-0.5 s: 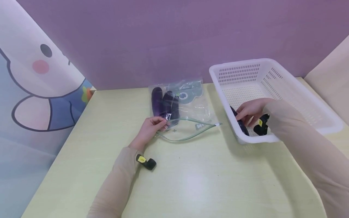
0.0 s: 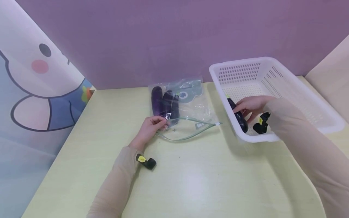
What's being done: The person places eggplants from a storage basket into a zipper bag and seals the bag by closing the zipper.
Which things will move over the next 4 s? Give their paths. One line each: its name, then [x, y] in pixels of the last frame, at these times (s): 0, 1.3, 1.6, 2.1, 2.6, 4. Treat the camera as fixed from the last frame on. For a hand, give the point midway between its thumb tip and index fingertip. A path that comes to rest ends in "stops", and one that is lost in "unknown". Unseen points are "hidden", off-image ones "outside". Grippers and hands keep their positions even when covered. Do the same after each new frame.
dark purple eggplant with green stem: [238, 116] [239, 106] [238, 100] [239, 97] [239, 96] hidden
right hand: [231, 114] [233, 102] [234, 95] [234, 92] [234, 91] unknown

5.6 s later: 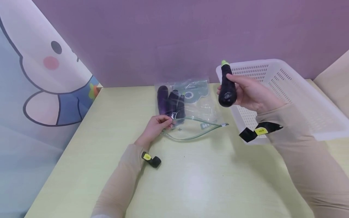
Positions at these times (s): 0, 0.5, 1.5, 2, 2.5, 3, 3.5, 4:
dark purple eggplant with green stem: [227, 85] [212, 95] [187, 113] [187, 119] [190, 132] [194, 141] stops
right hand: [224, 77] [208, 85] [185, 105] [184, 113] [184, 125] [187, 135] stops

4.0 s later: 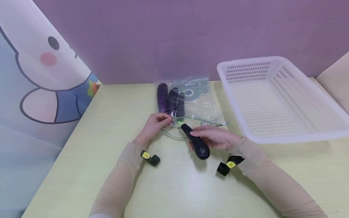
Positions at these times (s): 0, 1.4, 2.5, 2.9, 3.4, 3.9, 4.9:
dark purple eggplant with green stem: [195, 141] [189, 126] [189, 111] [189, 107] [190, 106] [188, 106] hidden
right hand: [189, 135] [188, 119] [186, 104] [188, 101] stops

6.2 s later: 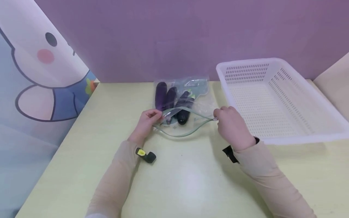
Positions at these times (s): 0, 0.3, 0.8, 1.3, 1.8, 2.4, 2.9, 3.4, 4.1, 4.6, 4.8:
left hand: [161, 114] [162, 114] [159, 108] [186, 108] [204, 113] [210, 115] [212, 115] [211, 116] [211, 117] [208, 117] [207, 117]

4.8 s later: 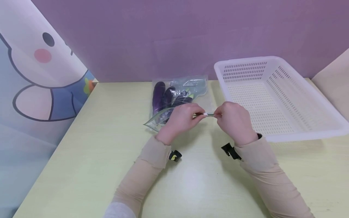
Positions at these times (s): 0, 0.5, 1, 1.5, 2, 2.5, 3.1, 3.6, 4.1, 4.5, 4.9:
left hand: [205, 116] [202, 115] [199, 114] [195, 114] [192, 113] [191, 113] [195, 117] [196, 118] [193, 118] [190, 118] [188, 118]
right hand: [216, 116] [216, 116] [217, 116] [216, 116] [216, 116] [214, 116] [206, 119] stops

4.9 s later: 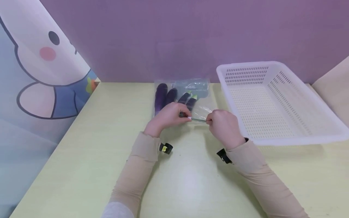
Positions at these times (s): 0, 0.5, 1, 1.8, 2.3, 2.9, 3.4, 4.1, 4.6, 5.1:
left hand: [190, 120] [189, 119] [188, 119] [185, 118] [183, 118] [182, 117] [180, 120] [178, 121] [177, 121] [174, 121]

